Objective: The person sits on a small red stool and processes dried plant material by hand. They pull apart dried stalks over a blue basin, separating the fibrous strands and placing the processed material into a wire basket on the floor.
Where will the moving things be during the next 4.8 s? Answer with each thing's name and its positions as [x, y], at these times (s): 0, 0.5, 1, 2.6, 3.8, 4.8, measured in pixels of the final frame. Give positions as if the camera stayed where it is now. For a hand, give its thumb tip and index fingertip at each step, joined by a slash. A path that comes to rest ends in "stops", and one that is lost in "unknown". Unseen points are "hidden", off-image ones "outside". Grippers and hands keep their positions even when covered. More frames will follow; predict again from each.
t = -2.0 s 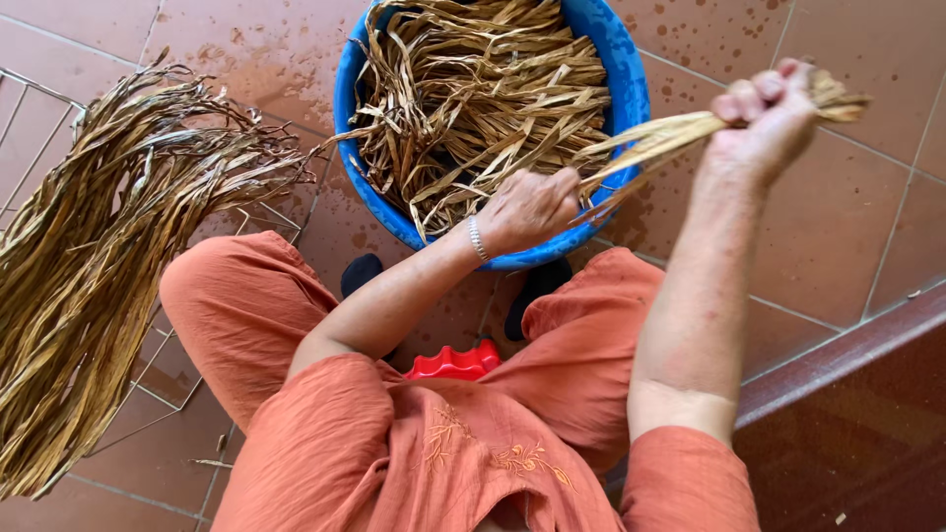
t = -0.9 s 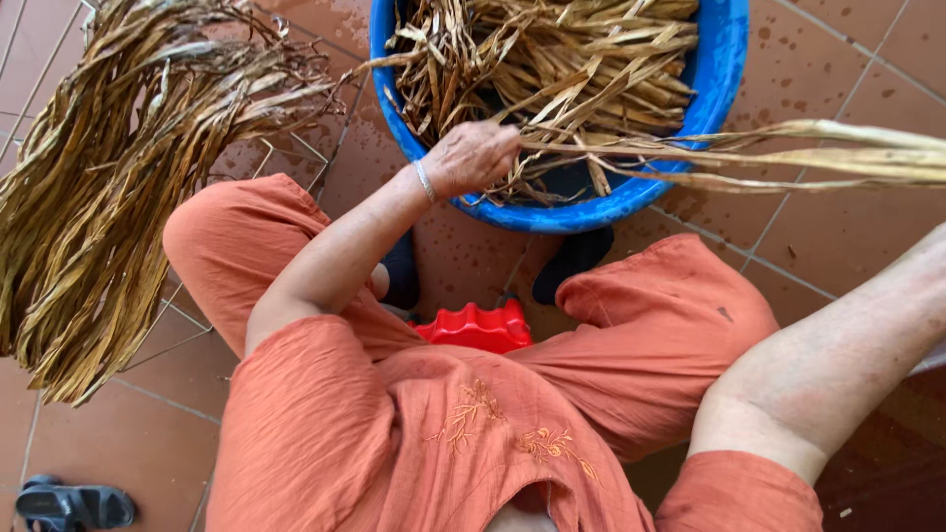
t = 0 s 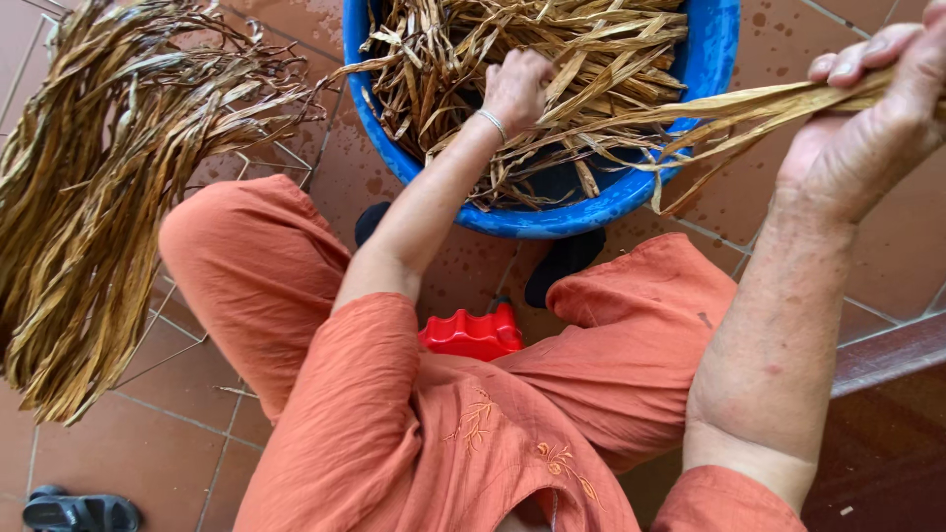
thick bundle of dried tan stalks: [732, 112] [674, 94] [613, 75] [759, 114] [741, 103] [767, 103]

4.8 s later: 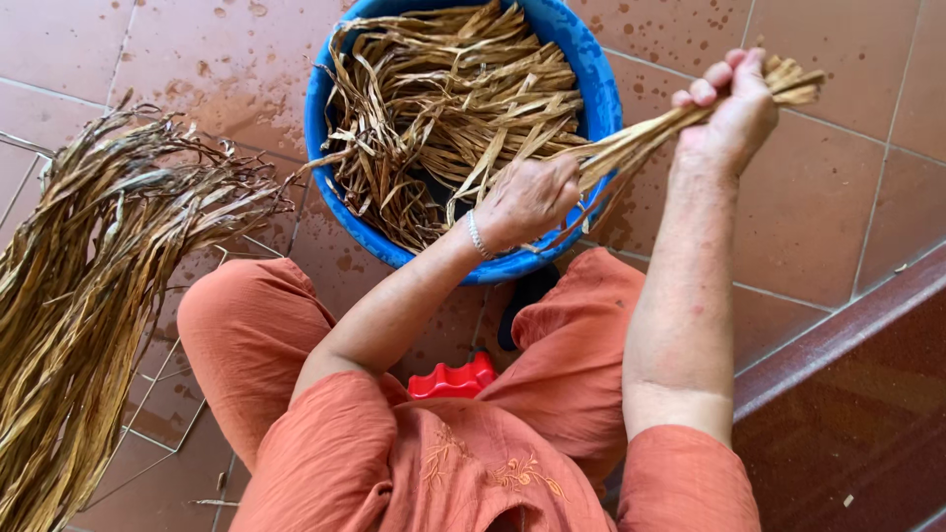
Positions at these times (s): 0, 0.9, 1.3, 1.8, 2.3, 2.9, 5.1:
thick bundle of dried tan stalks: [621, 149] [648, 160] [661, 152] [601, 134] [590, 105] [475, 194] [358, 158]
left hand: [572, 178]/[562, 182] [446, 198]/[436, 210] [424, 202]/[435, 179] [606, 177]/[611, 123] [435, 120]/[429, 127] [443, 203]/[449, 186] unknown
right hand: [759, 52]/[734, 58] [887, 101]/[865, 99] [896, 78]/[875, 95] [797, 41]/[751, 62] unknown

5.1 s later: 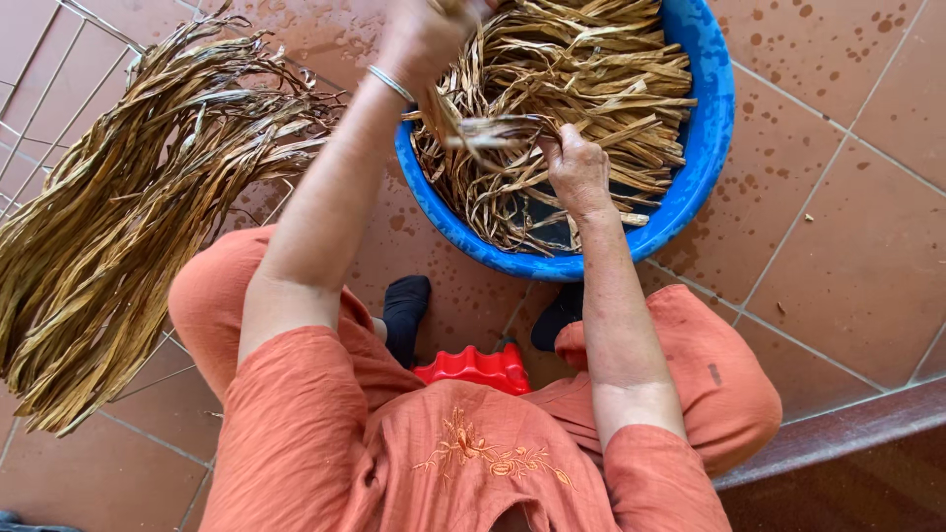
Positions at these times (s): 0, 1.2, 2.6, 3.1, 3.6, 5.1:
thick bundle of dried tan stalks: [451, 126] [507, 122] [500, 68] [478, 44] outside [109, 214]
right hand: [537, 136]/[553, 140] [538, 163]/[549, 144] [504, 210]/[515, 86] [542, 53]/[531, 79] [476, 125]/[486, 96] [563, 101]/[570, 82]

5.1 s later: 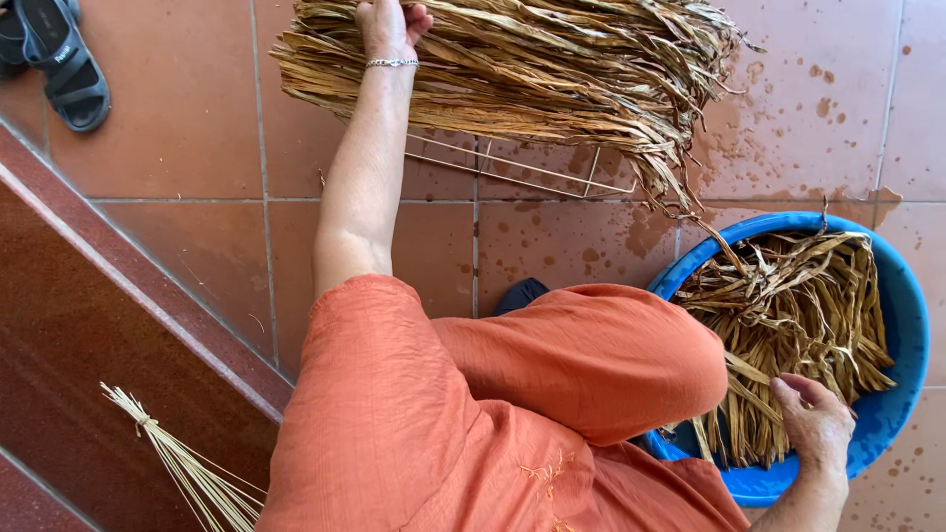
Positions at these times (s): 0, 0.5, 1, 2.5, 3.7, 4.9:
thick bundle of dried tan stalks: [495, 37] [491, 69] hidden hidden hidden hidden
thin bundle of dried tan stalks: hidden hidden hidden [762, 455] [772, 531] [741, 514]
left hand: outside outside [700, 280]/[708, 270] [719, 422]/[725, 420] [758, 526]/[746, 515] [664, 376]/[666, 376]
right hand: [775, 383]/[789, 377] [776, 431]/[788, 427] [764, 469]/[771, 465] [841, 501]/[837, 483] outside unknown

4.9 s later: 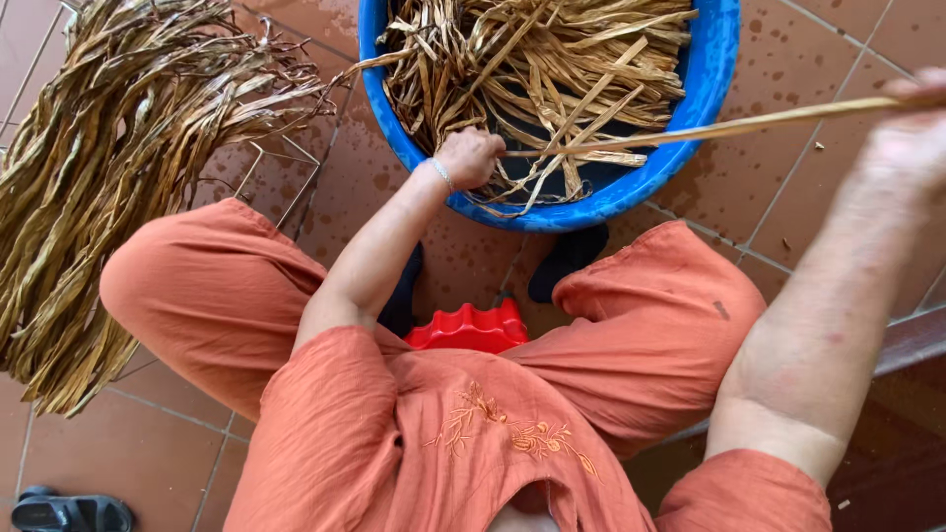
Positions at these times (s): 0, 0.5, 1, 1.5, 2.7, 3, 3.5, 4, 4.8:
thin bundle of dried tan stalks: [695, 133] [663, 129] [675, 139] [675, 119] [698, 176] [693, 196] [673, 162] [686, 141] [693, 134]
left hand: [503, 150]/[510, 146] [547, 65]/[547, 37] [645, 83]/[655, 74] [632, 147]/[628, 151] [585, 122]/[589, 102] [579, 132]/[575, 126] [614, 115]/[622, 86] [704, 42]/[708, 36] [603, 160]/[599, 165]

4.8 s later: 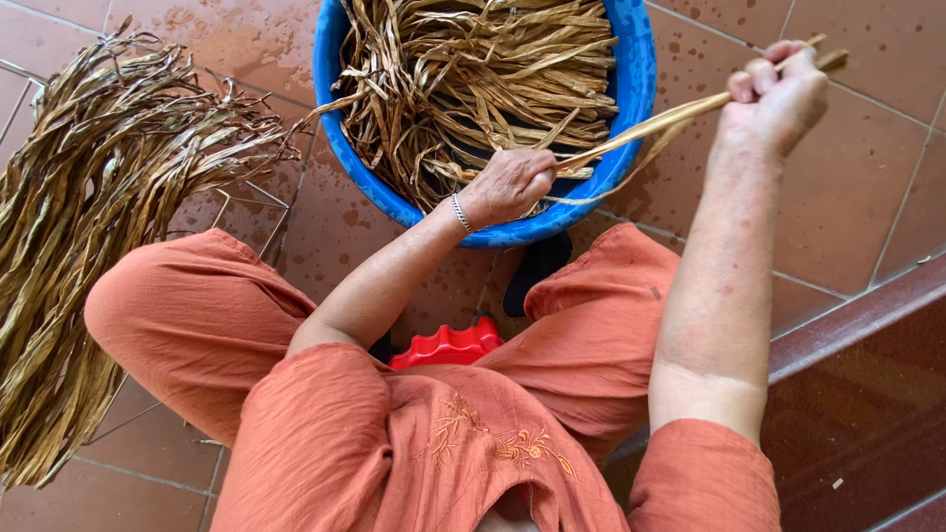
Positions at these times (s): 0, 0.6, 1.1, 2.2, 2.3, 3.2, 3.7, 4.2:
thin bundle of dried tan stalks: [621, 140] [647, 159] [632, 170] [611, 143] [610, 137] [656, 156] [633, 211] [641, 195]
left hand: [546, 171]/[544, 176] [467, 178]/[466, 187] [546, 165]/[554, 149] [627, 81]/[629, 87] [622, 91]/[625, 100] [442, 169]/[447, 172] [523, 172]/[528, 172] [532, 132]/[531, 133]
right hand: [812, 33]/[801, 28] [864, 73]/[849, 79] [723, 56]/[709, 66] [666, 35]/[640, 45] [682, 33]/[657, 41] [854, 58]/[828, 57] [750, 84]/[729, 116] [739, 74]/[718, 93]

